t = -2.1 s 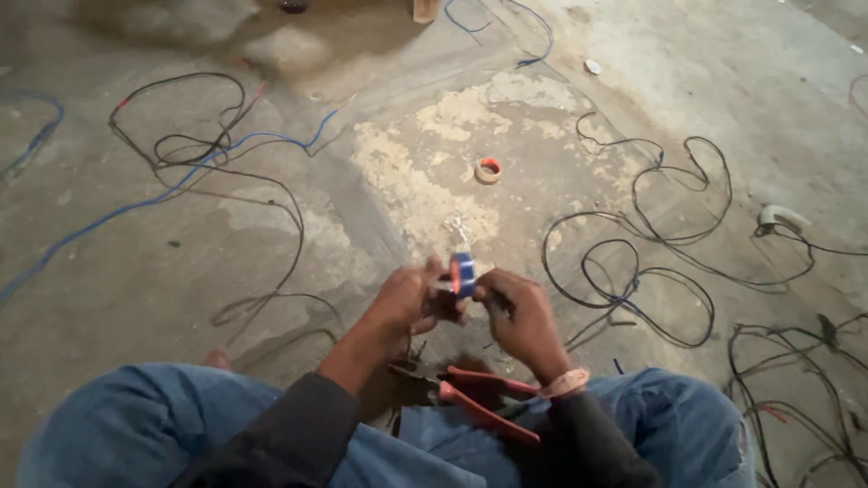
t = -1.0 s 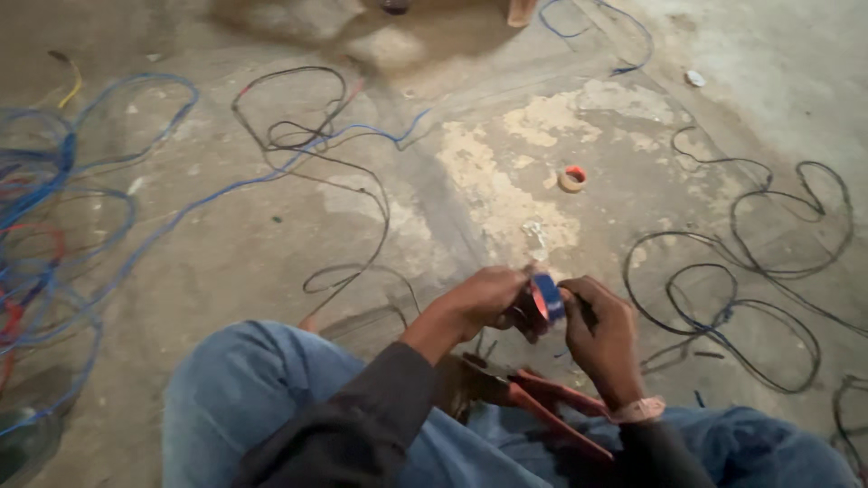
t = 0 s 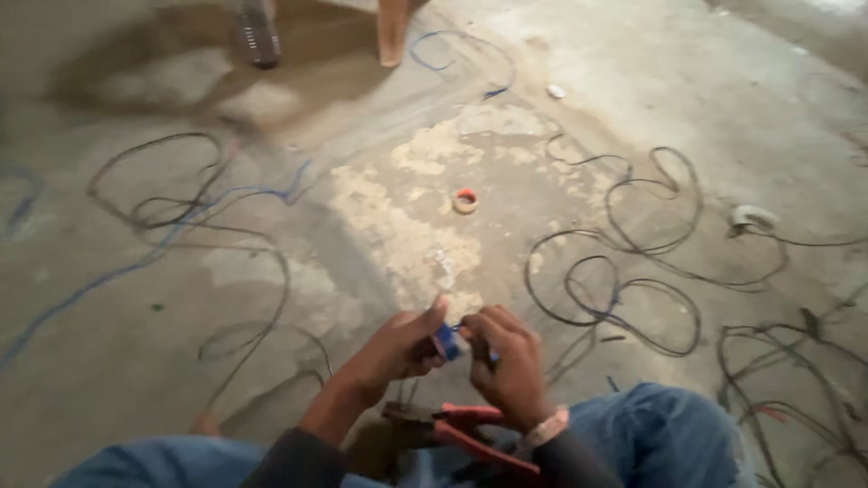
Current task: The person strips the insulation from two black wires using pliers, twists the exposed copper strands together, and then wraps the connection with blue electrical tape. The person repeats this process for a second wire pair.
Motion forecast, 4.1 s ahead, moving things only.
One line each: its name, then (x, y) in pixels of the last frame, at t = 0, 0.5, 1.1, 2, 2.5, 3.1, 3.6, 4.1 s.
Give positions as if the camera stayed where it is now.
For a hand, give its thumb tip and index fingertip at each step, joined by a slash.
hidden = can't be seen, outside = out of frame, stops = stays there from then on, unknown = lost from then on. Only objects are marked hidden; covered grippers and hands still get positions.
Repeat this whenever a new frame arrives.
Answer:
blue electrical tape roll: (445, 344) (432, 366) (438, 295) (461, 334) (464, 333) (462, 307) (430, 284) (448, 329)
long black spliced wire: (458, 328) (431, 334) (464, 279) (455, 306) (446, 320) (446, 299) (455, 285) (435, 305)
left hand: (446, 308)/(442, 347) (445, 304)/(430, 334) (454, 303)/(439, 326) (437, 301)/(434, 300) (435, 311)/(431, 309) (438, 306)/(429, 304) (423, 301)/(414, 305) (431, 312)/(413, 301)
right hand: (470, 330)/(466, 320) (457, 349)/(447, 336) (478, 301)/(481, 287) (484, 311)/(464, 330) (450, 343)/(463, 323) (476, 320)/(489, 298) (461, 333)/(489, 302) (468, 316)/(460, 344)

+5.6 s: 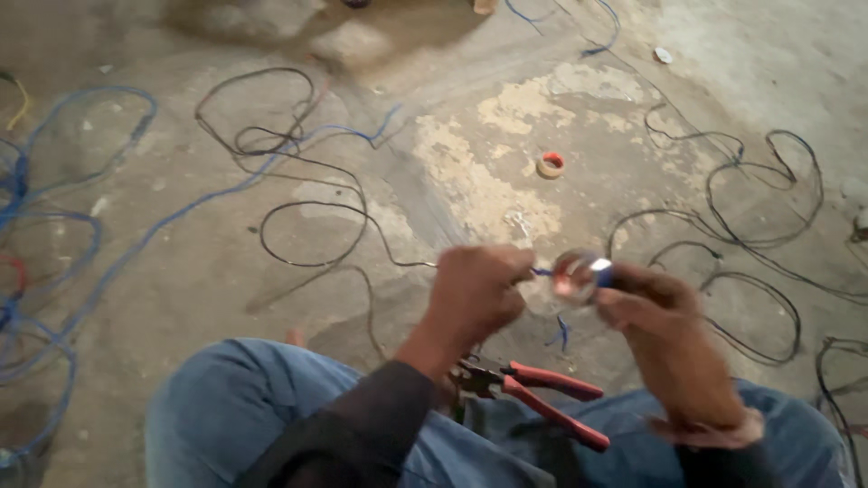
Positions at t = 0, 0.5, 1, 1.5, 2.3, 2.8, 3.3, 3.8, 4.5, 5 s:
blue electrical tape roll: (580, 277) (568, 289) (594, 281) (554, 281) (526, 280) (570, 334) (564, 346) (561, 324) (649, 300) (624, 319)
long black spliced wire: (540, 271) (550, 261) (551, 272) (535, 278) (518, 282) (545, 301) (487, 316) (524, 264) (567, 268) (518, 251)
left hand: (519, 281)/(524, 278) (525, 270)/(536, 258) (532, 285)/(530, 280) (529, 290)/(532, 276) (514, 291)/(522, 279) (535, 296)/(532, 296) (471, 247)/(468, 258) (506, 245)/(499, 248) (517, 273)/(510, 277) (510, 249)/(499, 253)
right hand: (584, 292)/(578, 271) (585, 280)/(609, 268) (591, 301)/(582, 282) (555, 291)/(585, 275) (533, 326)/(537, 286) (569, 287)/(542, 300) (497, 323)/(487, 326) (558, 280)/(523, 295) (665, 265)/(647, 260) (630, 263)/(578, 278)

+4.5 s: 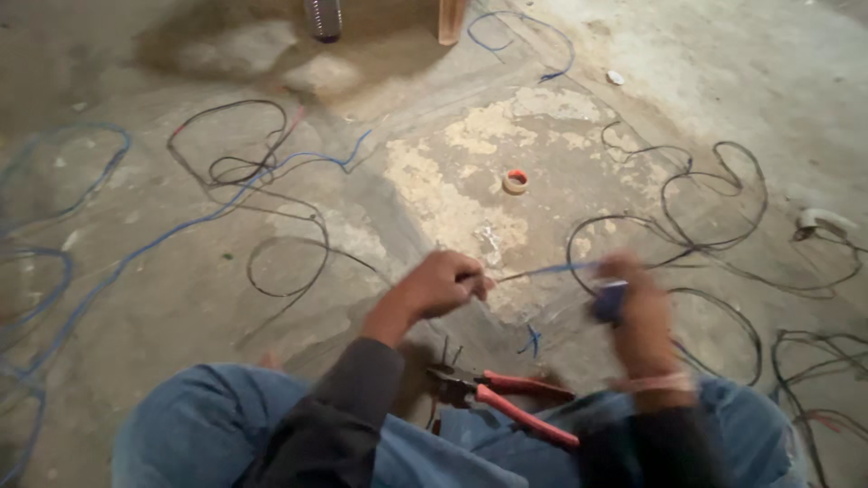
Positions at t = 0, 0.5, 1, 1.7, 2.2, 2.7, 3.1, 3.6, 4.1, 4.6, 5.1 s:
blue electrical tape roll: (609, 301) (583, 320) (741, 293) (570, 316) (621, 305) (716, 281) (693, 303) (559, 328) (573, 309) (572, 311) (557, 327)
long black spliced wire: (529, 274) (477, 259) (525, 276) (527, 294) (505, 242) (520, 282) (519, 269) (511, 255) (532, 272) (535, 271) (523, 272)
left hand: (481, 280)/(475, 285) (468, 258)/(460, 262) (503, 294)/(495, 287) (513, 306)/(510, 300) (491, 269)/(485, 270) (493, 290)/(486, 297) (477, 285)/(481, 276) (493, 280)/(505, 272) (521, 287)/(518, 277) (523, 282)/(527, 280) (513, 270)/(501, 269)
right hand: (621, 266)/(605, 262) (585, 266)/(540, 283) (753, 246)/(745, 250) (584, 273)/(568, 287) (625, 281)/(608, 269) (707, 262)/(699, 253) (690, 281)/(698, 281) (547, 298)/(525, 297) (568, 272)/(558, 273) (567, 272)/(557, 272) (548, 273)/(538, 288)

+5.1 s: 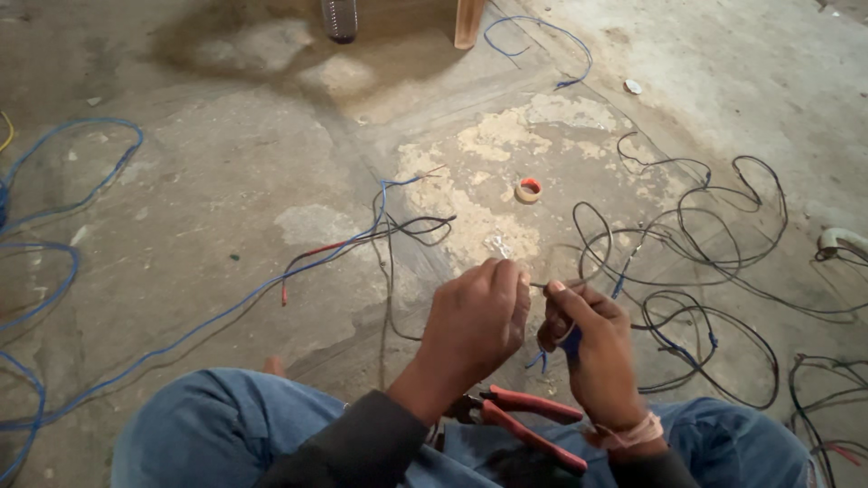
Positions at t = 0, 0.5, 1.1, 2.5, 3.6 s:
blue electrical tape roll: (570, 342) (584, 362) (592, 320) (577, 325) (558, 360)
long black spliced wire: (537, 285) (524, 269) (532, 292) (521, 312) (525, 312)
left hand: (528, 282)/(516, 281) (507, 264)/(514, 263) (531, 302)/(523, 298) (513, 327)/(508, 318) (496, 325)/(511, 315)
right hand: (562, 287)/(551, 302) (559, 305)/(553, 346) (545, 306)/(540, 291) (528, 314)/(532, 316) (542, 331)/(538, 334)

